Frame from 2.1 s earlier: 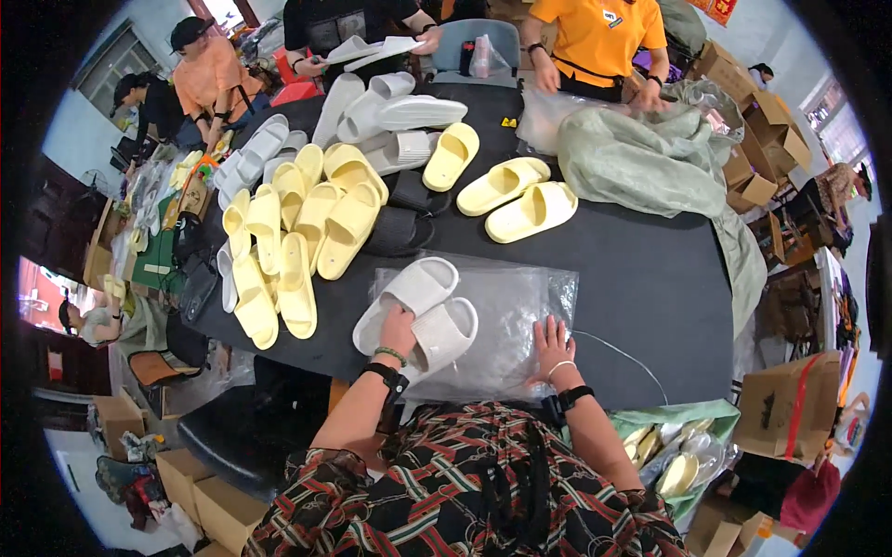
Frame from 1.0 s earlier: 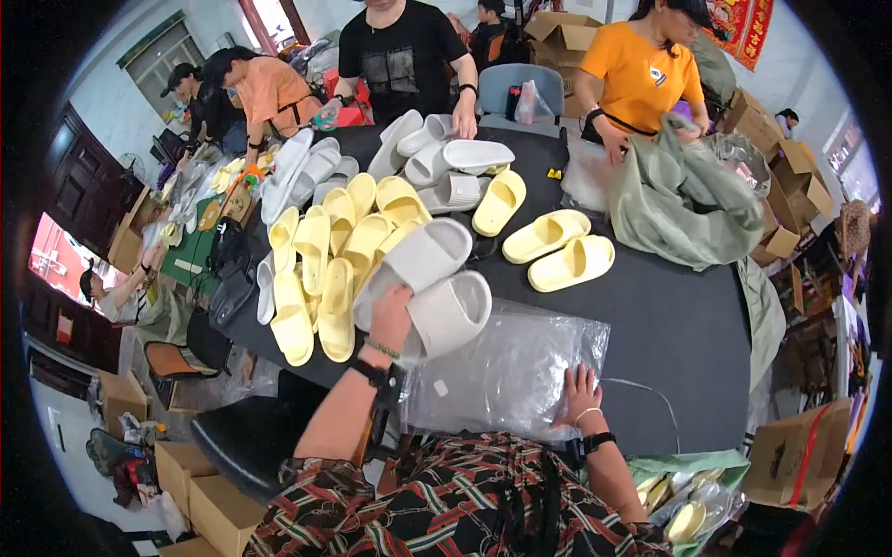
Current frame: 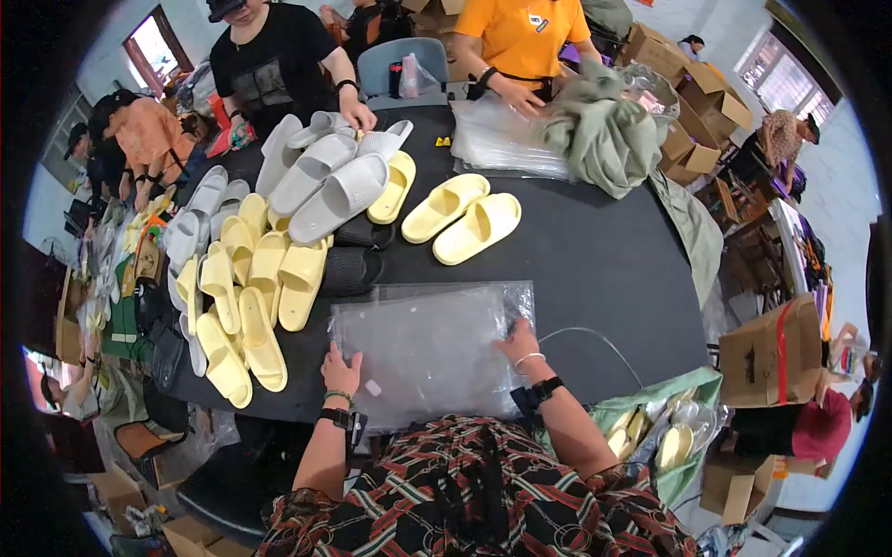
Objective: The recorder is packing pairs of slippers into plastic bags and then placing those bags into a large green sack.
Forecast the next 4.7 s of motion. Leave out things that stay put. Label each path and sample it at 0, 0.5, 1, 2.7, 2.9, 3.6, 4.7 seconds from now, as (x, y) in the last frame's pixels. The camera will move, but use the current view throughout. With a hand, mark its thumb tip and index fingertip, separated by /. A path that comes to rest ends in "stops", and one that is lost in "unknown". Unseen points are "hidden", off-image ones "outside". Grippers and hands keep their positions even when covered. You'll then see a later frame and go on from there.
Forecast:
stack of clear plastic bags: (432, 351) (454, 346) stops
pair of yellow slippers: hidden hidden (622, 446) (611, 447) (615, 453) (635, 455) (534, 303)
clear plastic bag: hidden hidden hidden (599, 449) (606, 457) (629, 458) (523, 305)
left hand: (359, 355)/(330, 340) (402, 362)/(386, 327) (443, 404)/(445, 356) (424, 392)/(450, 353) (450, 414)/(466, 366) (459, 413)/(475, 367) (459, 390)/(457, 365)
right hand: (498, 340)/(520, 320) (526, 338)/(537, 336) (506, 368)/(518, 328) (589, 469)/(587, 472) (578, 457)/(609, 459) (619, 464)/(634, 471) (561, 345)/(555, 323)

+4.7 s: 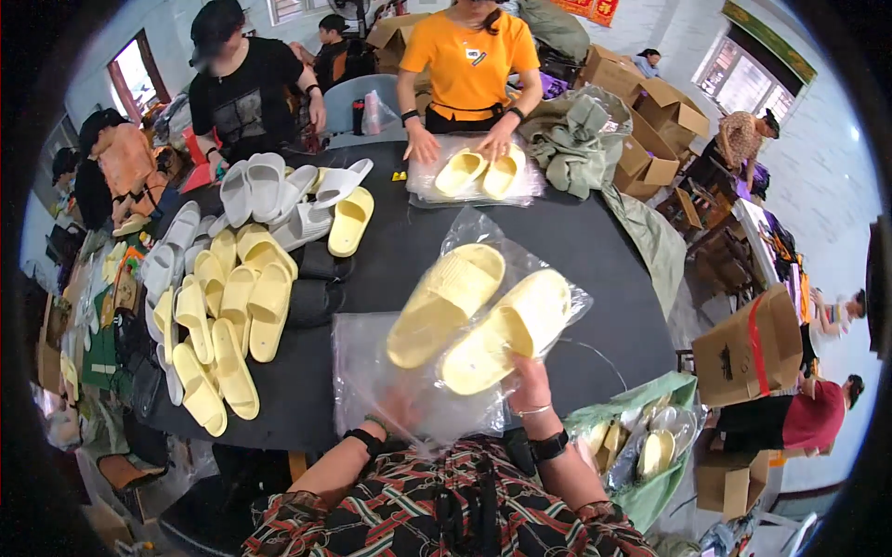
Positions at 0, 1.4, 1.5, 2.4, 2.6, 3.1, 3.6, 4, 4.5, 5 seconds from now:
pair of yellow slippers: (477, 317) (424, 358) (419, 359) (431, 368) (431, 368) (431, 368) (431, 368) (431, 368) (434, 372) (436, 376)
clear plastic bag: (471, 323) (420, 366) (414, 367) (417, 374) (414, 375) (414, 373) (421, 368) stops
left hand: (423, 413)/(419, 389) (375, 389)/(372, 381) (368, 389)/(368, 383) (318, 336)/(330, 342) (353, 328)/(353, 335) (325, 349)/(342, 351) (377, 366)/(384, 356) (419, 375)/(424, 339) (437, 381)/(430, 352) (437, 389)/(422, 369)
right hand: (512, 358)/(505, 338) (489, 405)/(494, 393) (487, 410)/(492, 393) (490, 406)/(483, 348) (486, 409)/(479, 349) stops

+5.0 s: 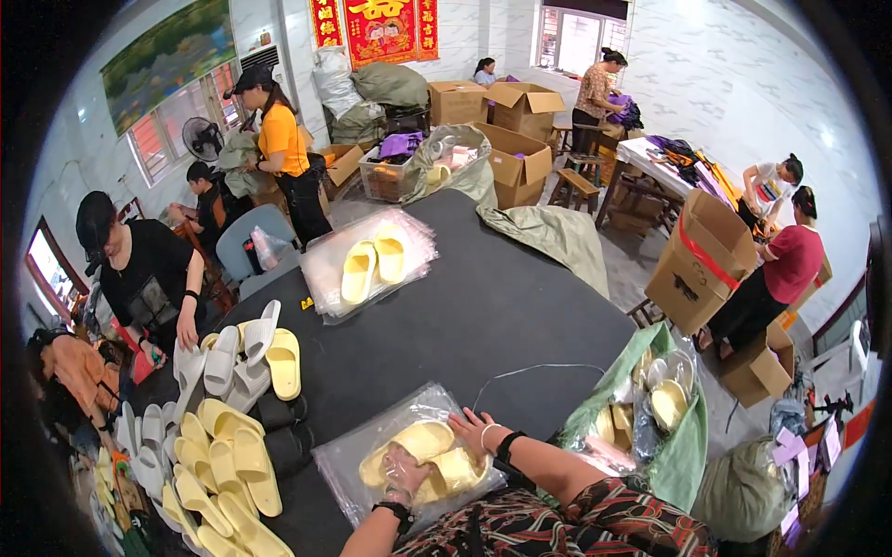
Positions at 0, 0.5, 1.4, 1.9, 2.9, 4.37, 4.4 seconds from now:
pair of yellow slippers: (424, 460) (415, 467) (301, 515) (396, 462) (392, 487) (219, 424) (223, 427)
left hand: (432, 469)/(410, 459) (421, 477)/(408, 473) (295, 520)/(280, 518) (399, 466)/(395, 458) (388, 496)/(384, 487) (221, 438)/(209, 427) (239, 443)/(225, 429)

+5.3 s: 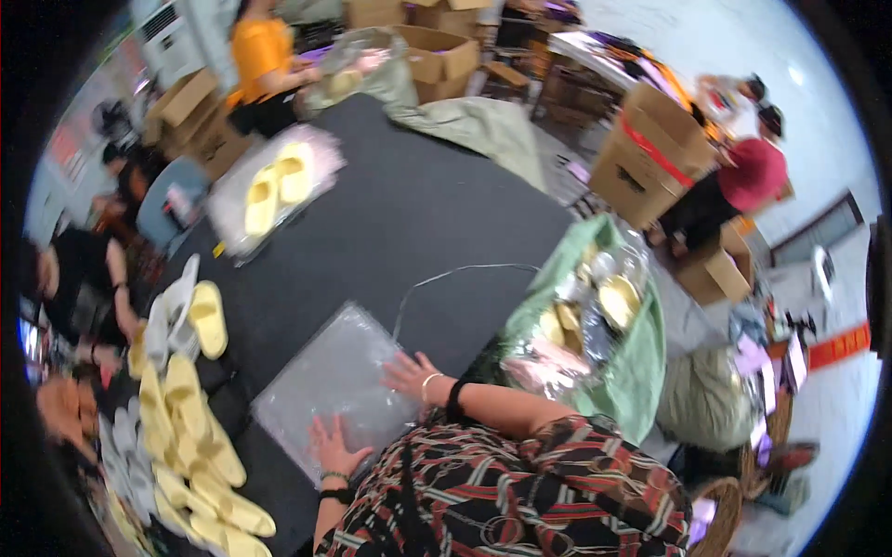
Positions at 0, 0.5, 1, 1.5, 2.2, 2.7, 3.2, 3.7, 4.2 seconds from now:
pair of pink slippers: (546, 365) (546, 365) (546, 365) (561, 361) (593, 343) (552, 265) (314, 377) (329, 388) (341, 387)
clear plastic bag: (544, 366) (544, 366) (544, 366) (557, 367) (586, 349) (536, 274) (328, 390) (339, 393) (348, 387)
left hand: (374, 452)/(338, 414) (367, 435)/(359, 403) (362, 427)/(353, 403) (375, 424)/(369, 402) (372, 415)/(365, 399) (368, 421)/(359, 397) (304, 418)/(308, 405) (305, 421)/(298, 423) (323, 415)/(295, 423)
right hand: (428, 416)/(385, 377) (430, 354)/(425, 328) (507, 370)/(508, 351) (515, 360)/(520, 355) (611, 318)/(619, 322) (589, 262)/(586, 247) (407, 330)/(399, 323) (412, 338)/(418, 335) (440, 365)/(428, 337)

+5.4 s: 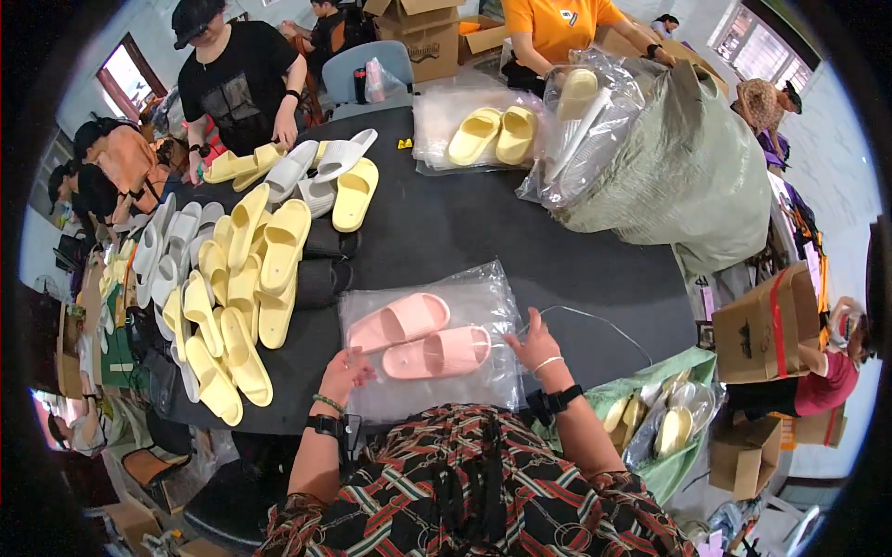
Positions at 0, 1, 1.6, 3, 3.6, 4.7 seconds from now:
pair of pink slippers: (418, 338) (418, 338) (415, 351) (334, 381) (340, 335) (363, 323)
left hand: (360, 354)/(360, 350) (367, 384)/(371, 371) (412, 377)/(415, 340) (333, 370)/(326, 356) (348, 352)/(342, 327) (367, 336)/(360, 324)
right hand: (512, 338)/(532, 309) (506, 408)/(492, 348) (503, 394)/(494, 332) (506, 394)/(496, 333) (502, 395)/(494, 329) (497, 397)/(495, 328)

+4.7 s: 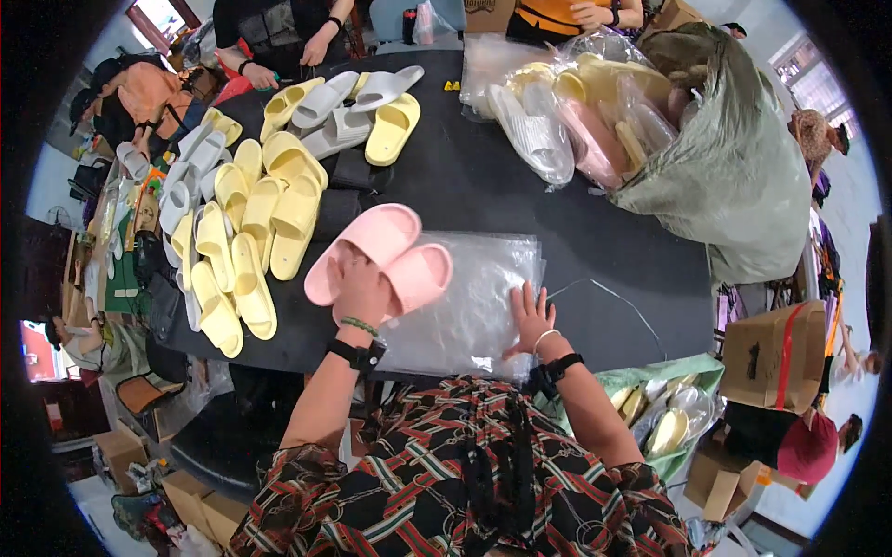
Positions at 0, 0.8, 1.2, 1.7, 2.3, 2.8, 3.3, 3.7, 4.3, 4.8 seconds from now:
pair of pink slippers: (379, 265) (412, 306) (395, 300) (397, 295) (357, 286) (210, 217) (213, 213) (213, 213) (213, 213) hidden
left hand: (381, 279)/(374, 266) (407, 312)/(406, 306) (393, 307)/(388, 300) (391, 306)/(388, 302) (336, 293)/(330, 299) (192, 226)/(184, 226) (427, 339)/(417, 287) (426, 348)/(420, 295) (424, 346)/(445, 302) (410, 337)/(427, 295)

